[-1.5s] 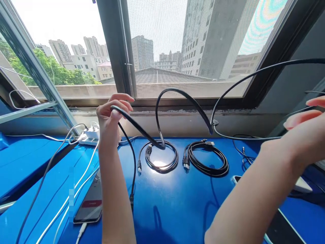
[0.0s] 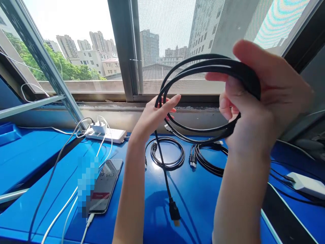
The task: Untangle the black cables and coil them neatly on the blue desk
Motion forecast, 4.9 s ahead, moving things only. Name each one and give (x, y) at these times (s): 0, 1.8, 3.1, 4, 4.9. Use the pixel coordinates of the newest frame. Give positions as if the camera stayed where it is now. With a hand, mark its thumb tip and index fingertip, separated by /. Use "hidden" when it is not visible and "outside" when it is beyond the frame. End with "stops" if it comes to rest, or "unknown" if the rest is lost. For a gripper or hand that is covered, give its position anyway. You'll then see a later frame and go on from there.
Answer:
black HDMI cable: (206, 98) (221, 94) (182, 109) (169, 99) (171, 112)
left hand: (182, 95)/(175, 104) (208, 109)/(211, 120) (154, 81)/(162, 110) (143, 68)/(136, 113) (144, 82)/(142, 112)

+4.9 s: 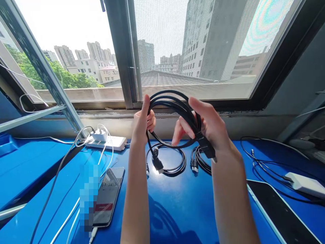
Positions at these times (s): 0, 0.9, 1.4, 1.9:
black HDMI cable: (173, 121) (167, 137) (169, 154) hidden
left hand: (146, 93)/(145, 121) (158, 131)/(162, 125) (160, 145)/(161, 139) (167, 133)/(171, 131)
right hand: (175, 101)/(186, 139) (171, 126)/(167, 122) (169, 141)/(170, 140) unknown

